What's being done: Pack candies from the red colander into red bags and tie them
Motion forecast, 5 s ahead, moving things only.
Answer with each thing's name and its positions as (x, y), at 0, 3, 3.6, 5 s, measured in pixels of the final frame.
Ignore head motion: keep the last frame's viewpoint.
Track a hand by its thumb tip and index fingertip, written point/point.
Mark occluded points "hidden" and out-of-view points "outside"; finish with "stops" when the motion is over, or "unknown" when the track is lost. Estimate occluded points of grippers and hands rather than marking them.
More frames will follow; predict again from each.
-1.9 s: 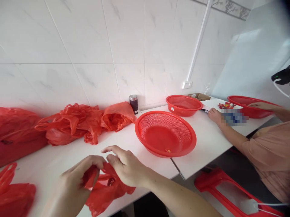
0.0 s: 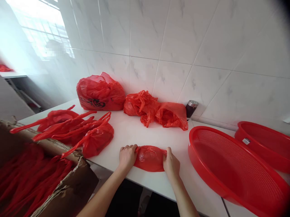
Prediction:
red plastic candy bag: hidden (170, 132) (195, 153) (163, 152)
right hand: (166, 156)/(165, 154) (179, 132)/(178, 130) (210, 143)/(211, 144) (204, 158)/(201, 151)

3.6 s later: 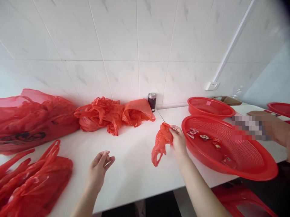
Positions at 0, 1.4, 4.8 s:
red plastic candy bag: (161, 142) (134, 158) hidden
handful of wrapped candies: (209, 142) (209, 142) (185, 128)
left hand: (114, 151)/(114, 152) (112, 164)/(110, 156) unknown
right hand: (168, 128)/(170, 127) (169, 142)/(166, 136) (178, 133)/(176, 130)

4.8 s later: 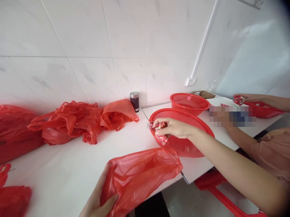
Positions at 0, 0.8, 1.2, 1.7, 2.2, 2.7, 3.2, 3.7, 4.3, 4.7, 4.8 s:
red plastic candy bag: hidden (132, 166) (132, 170) (116, 155) (105, 157) (75, 199) (93, 173) (90, 198) (97, 178) (107, 176) (107, 176)
handful of wrapped candies: (159, 131) (136, 158) (136, 158) hidden hidden hidden hidden hidden hidden hidden hidden
right hand: (154, 137)/(153, 133) (186, 153)/(185, 152) (145, 140)/(143, 137) (146, 112)/(146, 109) (117, 113)/(116, 105) (82, 137)/(84, 130) (96, 141)/(92, 137) (97, 148)/(102, 154) (110, 151)/(109, 156) (121, 148)/(121, 153) (122, 149)/(122, 152)

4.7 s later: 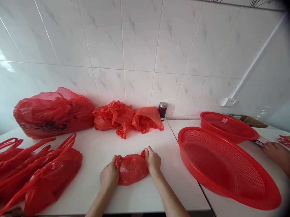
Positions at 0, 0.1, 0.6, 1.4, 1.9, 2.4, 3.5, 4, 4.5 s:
red plastic candy bag: (132, 169) (132, 168) (134, 168) (120, 170) outside hidden outside hidden hidden
left hand: (117, 162)/(120, 162) (116, 164)/(119, 163) (106, 172)/(107, 175) (116, 163)/(117, 165) outside unknown
right hand: (147, 149)/(145, 153) (147, 150)/(146, 153) (154, 146)/(152, 150) (153, 146)/(153, 148) (150, 150)/(152, 150) (112, 176)/(118, 174) outside/(42, 214) outside outside

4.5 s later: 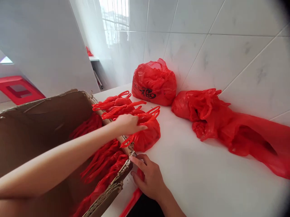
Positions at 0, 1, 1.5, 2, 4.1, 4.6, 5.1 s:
tied red candy bag: (146, 134) (71, 198) (81, 206) hidden hidden hidden hidden
tied red candy bag: (134, 124) (134, 124) (134, 124) (138, 123) (85, 119) hidden hidden
left hand: (144, 125)/(135, 125) (92, 176)/(90, 177) (96, 187)/(97, 183) (130, 110)/(126, 112) (82, 118)/(87, 118) unknown

